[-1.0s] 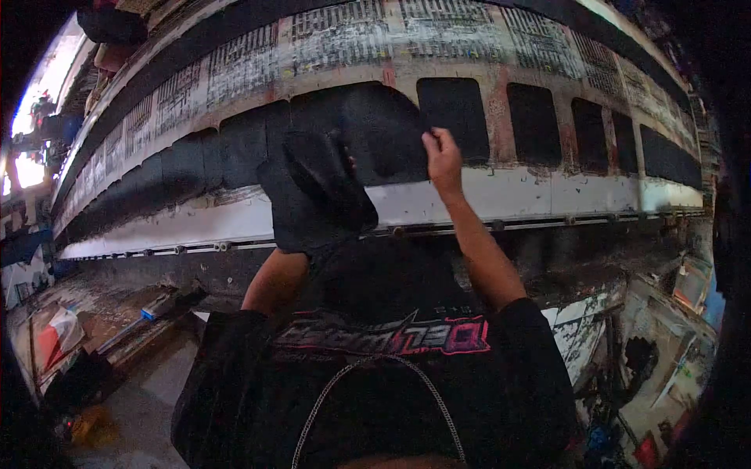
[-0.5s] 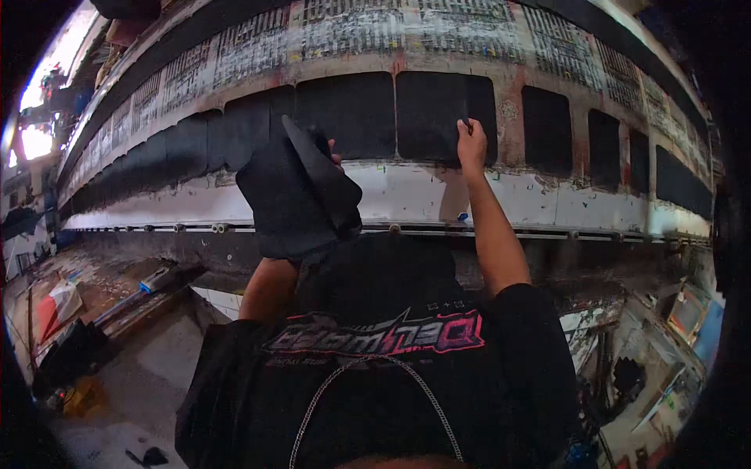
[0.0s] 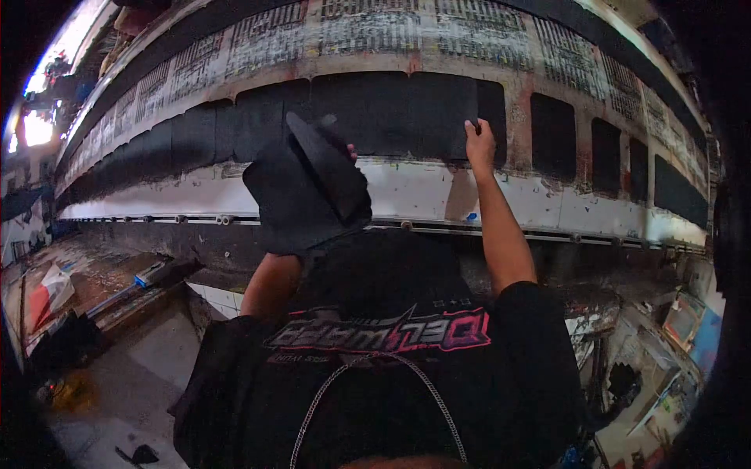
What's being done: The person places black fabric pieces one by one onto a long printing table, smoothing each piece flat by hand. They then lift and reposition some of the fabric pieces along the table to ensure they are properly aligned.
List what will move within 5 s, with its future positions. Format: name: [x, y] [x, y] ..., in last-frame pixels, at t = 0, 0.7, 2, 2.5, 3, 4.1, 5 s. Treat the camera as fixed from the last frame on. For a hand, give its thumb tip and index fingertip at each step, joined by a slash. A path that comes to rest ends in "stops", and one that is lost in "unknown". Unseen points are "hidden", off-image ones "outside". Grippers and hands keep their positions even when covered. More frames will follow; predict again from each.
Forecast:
stack of black fabric pieces: [307, 190] [385, 184] [468, 189] [520, 195] [568, 217] [585, 222] [643, 224]
black fabric piece: [444, 115] [465, 112] stops
black fabric piece: hidden [446, 145] [535, 128] stops
black fabric piece: hidden hidden hidden [526, 172] [588, 150] [591, 144] [591, 144]
left hand: [307, 153]/[341, 144] [384, 142]/[420, 140] [477, 149]/[502, 146] [538, 163]/[550, 159] [574, 186]/[579, 176] [602, 200]/[602, 187] [651, 209]/[645, 196]
right hand: [469, 120]/[479, 120] [486, 148]/[489, 148] [544, 151]/[550, 149] [564, 176]/[559, 182] [609, 158]/[609, 156] [610, 172]/[614, 171] [646, 178]/[643, 176]

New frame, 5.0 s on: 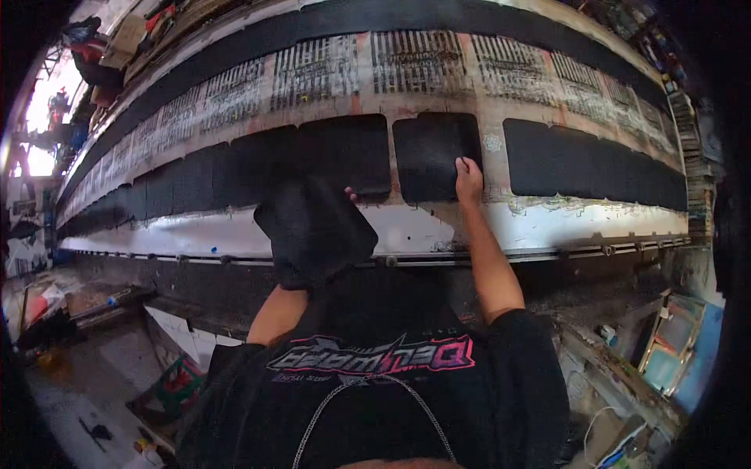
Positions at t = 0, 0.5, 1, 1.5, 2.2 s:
stack of black fabric pieces: [313, 230] [314, 241] [306, 240] [346, 235] [437, 222]
black fabric piece: hidden hidden hidden [373, 223] [510, 154]
left hand: [324, 205]/[341, 188] [328, 214]/[340, 196] [321, 216]/[334, 193] [348, 195]/[383, 184] [440, 187]/[457, 178]
right hand: [458, 159]/[461, 158] [450, 155]/[455, 155] [449, 156]/[455, 154] [395, 210]/[403, 212] [535, 160]/[535, 158]

